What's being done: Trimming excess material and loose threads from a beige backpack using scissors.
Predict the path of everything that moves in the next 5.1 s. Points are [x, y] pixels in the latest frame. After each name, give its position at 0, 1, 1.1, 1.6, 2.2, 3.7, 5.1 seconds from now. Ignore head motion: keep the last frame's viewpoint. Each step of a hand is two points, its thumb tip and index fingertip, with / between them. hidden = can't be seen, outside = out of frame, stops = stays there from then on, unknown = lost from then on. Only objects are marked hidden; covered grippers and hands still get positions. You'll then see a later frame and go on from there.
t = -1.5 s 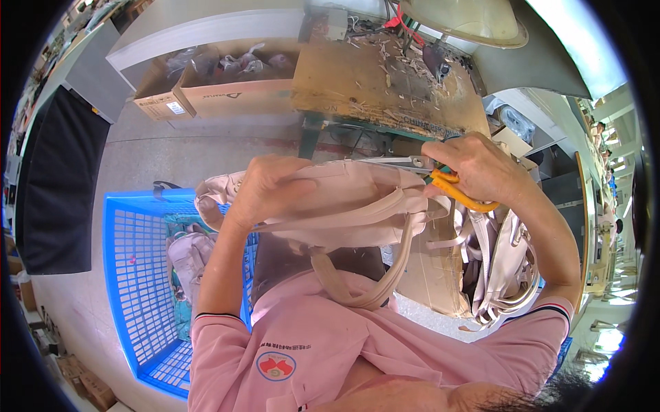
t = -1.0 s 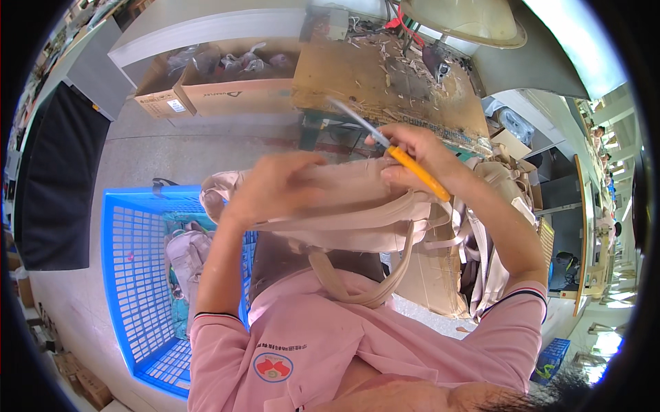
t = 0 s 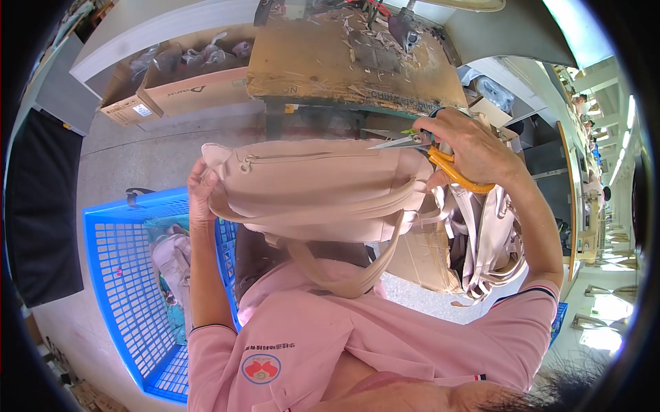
yellow-handled scissors: [433, 152] [416, 160] [417, 162] [407, 162] [381, 153] [310, 165] [352, 157]
beige backpack front panel with zipper: [320, 188] [310, 197] [311, 197] [309, 201] [301, 204] [295, 211] [311, 202]
left hand: [214, 176]/[215, 154] [214, 186]/[215, 165] [214, 185]/[216, 164] [216, 187]/[218, 164] [226, 190]/[216, 167] [264, 199]/[245, 172] [273, 194]/[256, 162]
right hand: [430, 184]/[425, 130] [407, 173]/[412, 139] [407, 174]/[414, 143] [403, 177]/[406, 143] [383, 186]/[374, 133] [311, 201]/[302, 144] [349, 189]/[345, 137]

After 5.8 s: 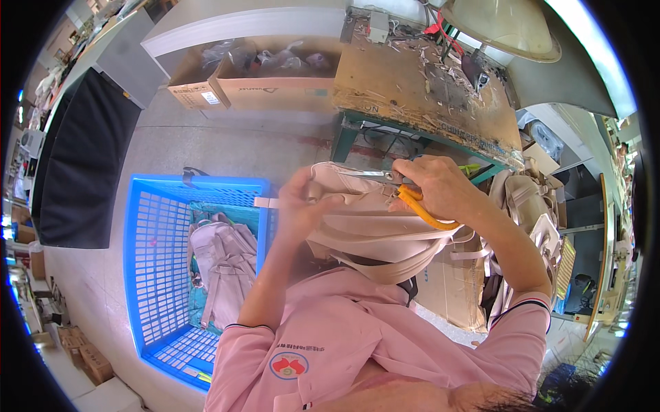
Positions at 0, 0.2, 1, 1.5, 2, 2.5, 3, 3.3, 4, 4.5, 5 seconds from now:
yellow-handled scissors: [402, 188] [401, 187] [397, 190] [395, 192] [391, 192] [388, 190] [396, 177] [393, 184] [446, 165] [491, 183] [490, 190]
beige backpack front panel with zipper: [371, 220] [370, 220] [366, 221] [364, 223] [363, 226] [363, 222] [368, 222] [366, 222] [373, 213] [385, 196] [378, 158]
left hand: [340, 201]/[330, 172] [339, 201]/[329, 173] [341, 204]/[330, 175] [344, 205]/[331, 180] [347, 207]/[334, 181] [348, 206]/[335, 181] [349, 209]/[336, 182] [348, 208]/[336, 183] [331, 197]/[323, 171] [313, 161]/[308, 143] [267, 94]/[264, 86]
right hand: [395, 209]/[402, 172] [394, 210]/[400, 172] [392, 207]/[398, 177] [389, 210]/[396, 179] [384, 202]/[393, 176] [383, 212]/[392, 174] [382, 201]/[389, 164] [385, 217]/[394, 167] [431, 188]/[439, 146] [469, 191]/[481, 166] [470, 193]/[477, 170]

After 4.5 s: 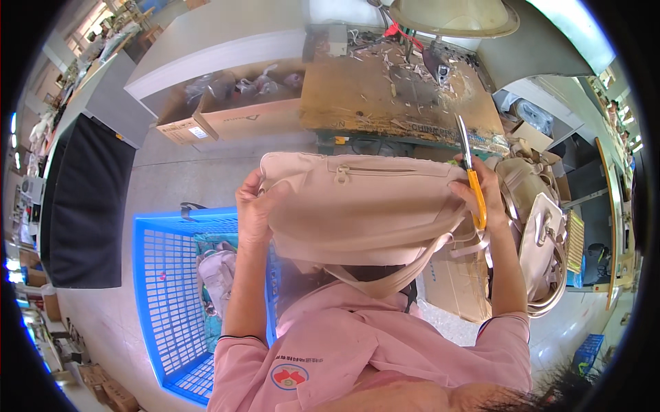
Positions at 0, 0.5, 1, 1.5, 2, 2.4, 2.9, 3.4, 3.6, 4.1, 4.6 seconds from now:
yellow-handled scissors: [471, 175] [471, 183] [455, 140] [446, 127] [453, 139] [450, 150] [327, 163] [373, 191] [386, 206] [465, 147] [469, 137]
beige backpack front panel with zipper: [361, 208] [345, 173] [332, 118] [329, 99] [343, 100] [311, 153] [234, 218] [298, 221] [301, 219] [360, 149] [376, 140]
left hand: [286, 186]/[279, 169] [233, 131]/[231, 122] [230, 44]/[229, 45] [242, 21]/[236, 23] [263, 18]/[256, 19] [187, 121]/[209, 107] [202, 271]/[209, 271] [234, 159]/[218, 145] [254, 134]/[254, 123] [309, 48]/[300, 50] [336, 37]/[326, 40]
right hand: [449, 187]/[459, 160] [449, 190]/[454, 164] [434, 137]/[436, 130] [425, 118]/[429, 115] [435, 130]/[437, 127] [425, 151]/[431, 136] [298, 188]/[306, 145] [356, 228]/[336, 184] [369, 246]/[350, 200] [441, 165]/[441, 136] [450, 142]/[447, 126]

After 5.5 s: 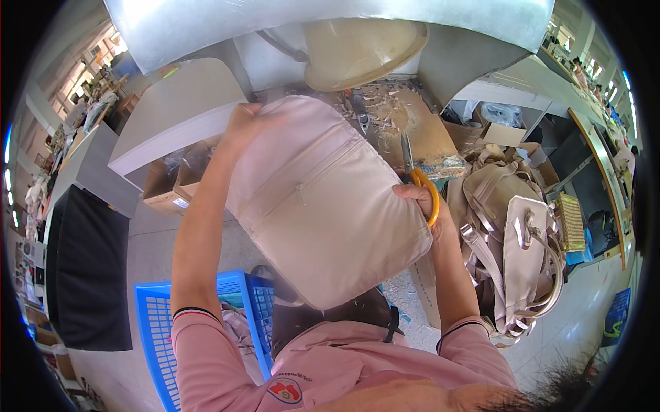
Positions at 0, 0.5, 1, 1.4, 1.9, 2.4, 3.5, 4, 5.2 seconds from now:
yellow-handled scissors: [418, 178] [428, 191] [428, 192] [436, 203] [408, 218] [412, 208] [388, 180] [392, 171] [182, 246]
beige backpack front panel with zipper: [325, 203] [333, 208] [335, 207] [327, 207] [275, 223] [268, 227] [261, 208] [267, 200] [178, 296]
left hand: [284, 120]/[275, 119] [296, 126]/[288, 127] [298, 125]/[289, 128] [258, 130]/[255, 126] [179, 148]/[179, 145] [153, 163]/[167, 152] [151, 163]/[165, 153] [161, 152]/[174, 144] [240, 267]/[238, 257]
right hand: [397, 192]/[397, 175] [406, 204]/[406, 187] [408, 203]/[408, 186] [433, 203]/[412, 189] [382, 235]/[387, 188] [393, 214]/[399, 176] [358, 182]/[372, 165] [366, 170]/[375, 155] [156, 241]/[144, 218]

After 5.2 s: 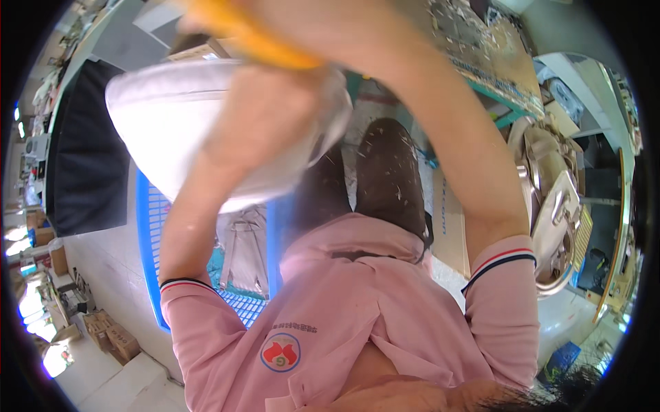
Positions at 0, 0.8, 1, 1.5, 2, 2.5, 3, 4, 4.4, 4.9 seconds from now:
yellow-handled scissors: [253, 39] [516, 103] [522, 92] [525, 88] [526, 92] [514, 65] [539, 120] hidden hidden hidden
beige backpack front panel with zipper: [206, 129] [441, 74] [447, 65] [451, 52] [454, 57] [437, 54] [487, 95] hidden hidden hidden
beige backpack back panel with straps: [243, 250] [243, 250] [243, 250] [243, 250] [243, 250] [243, 250] [243, 250] [221, 238] [230, 232] [239, 225]
left hand: [312, 101]/[315, 85] outside outside outside outside outside outside [259, 250]/[256, 249] [275, 245]/[272, 245] [263, 232]/[261, 228]
right hand: [213, 23]/outside [491, 103]/[503, 84] [502, 88]/[509, 75] [507, 84]/[512, 74] [509, 88]/[513, 76] [494, 63]/[497, 53] [523, 121]/[529, 104] [533, 202]/[542, 189] [498, 217]/[504, 205] [484, 232]/[492, 223]

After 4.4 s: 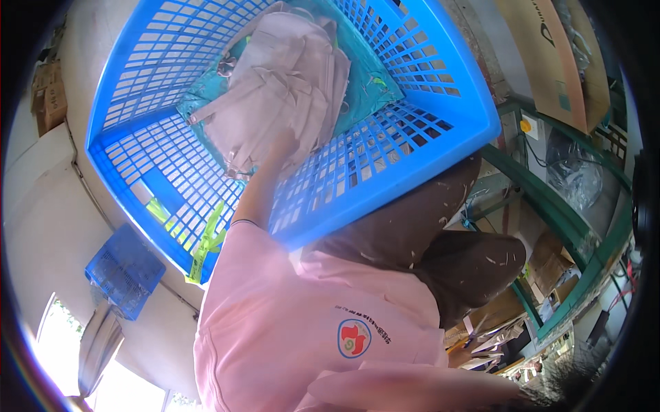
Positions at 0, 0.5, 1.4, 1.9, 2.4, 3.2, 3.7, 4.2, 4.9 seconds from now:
yellow-handled scissors: hidden hidden hidden [530, 355] [493, 364] [471, 353] [489, 368] [508, 354] [507, 349]
beige backpack back panel with straps: [270, 98] [276, 93] [265, 138] [421, 164] [488, 269] [484, 234] [499, 290] [510, 359] [508, 350]
left hand: [295, 141]/[290, 137] [292, 108]/[292, 101] [237, 122]/[242, 114] unknown
right hand: [466, 342]/[475, 338] [450, 335]/[457, 332] [463, 309]/[472, 305] [517, 351]/[552, 340] [488, 361]/[510, 352] [454, 357]/[483, 345] [474, 367]/[505, 363] [486, 358]/[522, 348] [487, 354]/[517, 345]

